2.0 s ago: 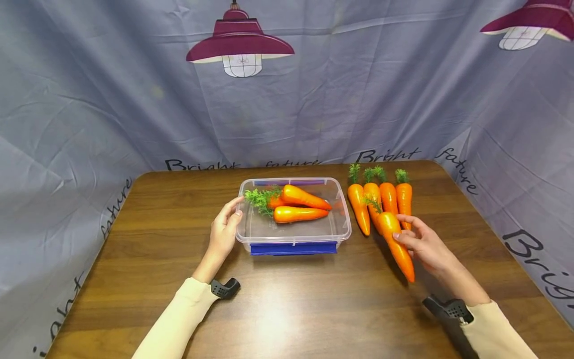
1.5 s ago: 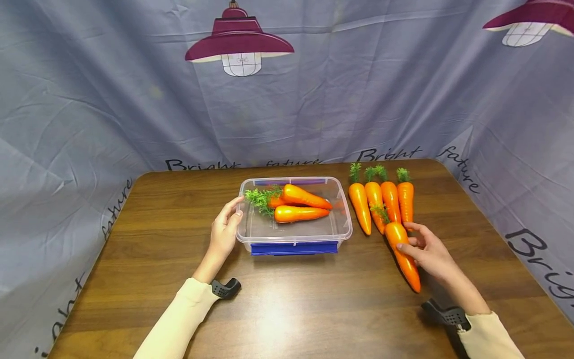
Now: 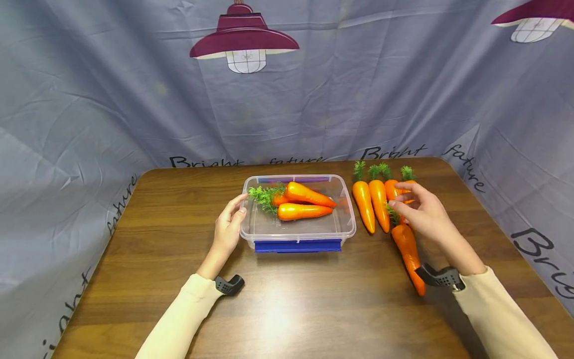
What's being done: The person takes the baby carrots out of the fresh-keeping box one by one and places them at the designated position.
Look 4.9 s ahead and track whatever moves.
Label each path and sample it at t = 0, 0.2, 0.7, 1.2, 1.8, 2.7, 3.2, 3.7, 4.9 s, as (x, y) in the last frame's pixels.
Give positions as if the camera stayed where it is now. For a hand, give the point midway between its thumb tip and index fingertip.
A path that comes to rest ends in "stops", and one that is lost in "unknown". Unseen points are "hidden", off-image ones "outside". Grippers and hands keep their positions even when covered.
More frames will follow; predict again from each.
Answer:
orange carrot with green top: (309, 194) (309, 194) (309, 194) (307, 197) (306, 201) (367, 196) (429, 215) (438, 251) (433, 253)
right hand: (399, 194) (363, 182) (316, 184) (304, 194) (298, 194) (357, 174) (429, 197) (443, 232) (445, 220)

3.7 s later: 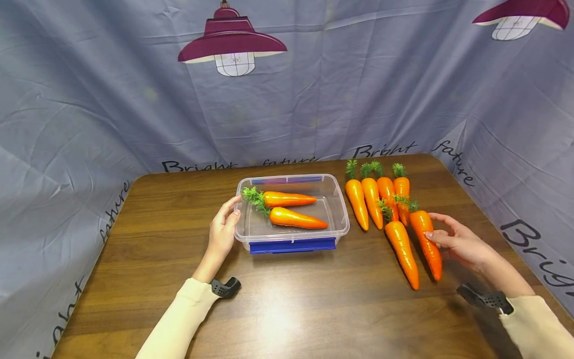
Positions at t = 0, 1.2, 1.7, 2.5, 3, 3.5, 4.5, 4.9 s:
orange carrot with green top: (297, 219) (297, 219) (297, 219) (296, 219) (294, 218) (291, 219) (285, 214) (291, 197)
right hand: (434, 226) (436, 215) (364, 180) (289, 208) (289, 214) (288, 216) (284, 207) (294, 183)

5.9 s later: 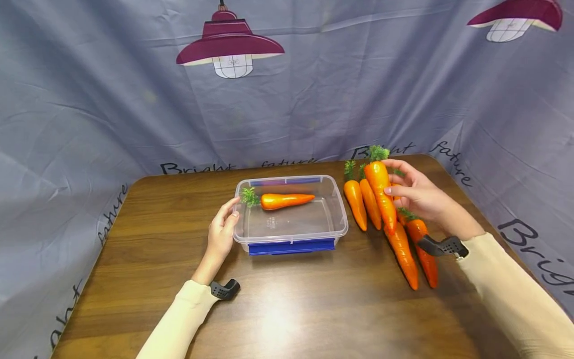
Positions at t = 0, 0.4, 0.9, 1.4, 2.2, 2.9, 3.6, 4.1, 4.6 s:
orange carrot with green top: (382, 195) (430, 215) (447, 247) (444, 251) (444, 250) (437, 244) stops
right hand: (390, 178) (437, 197) (446, 230) (450, 231) (451, 233) (453, 210) (329, 172) (280, 189) (278, 204)

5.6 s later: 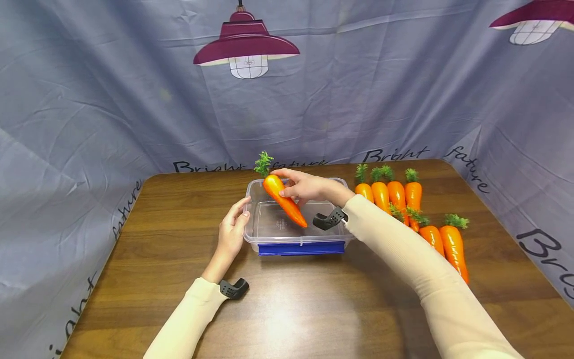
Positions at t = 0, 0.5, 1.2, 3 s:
orange carrot with green top: (285, 200) (302, 190) (353, 190) hidden
right hand: (280, 186) (304, 171) (356, 171) unknown

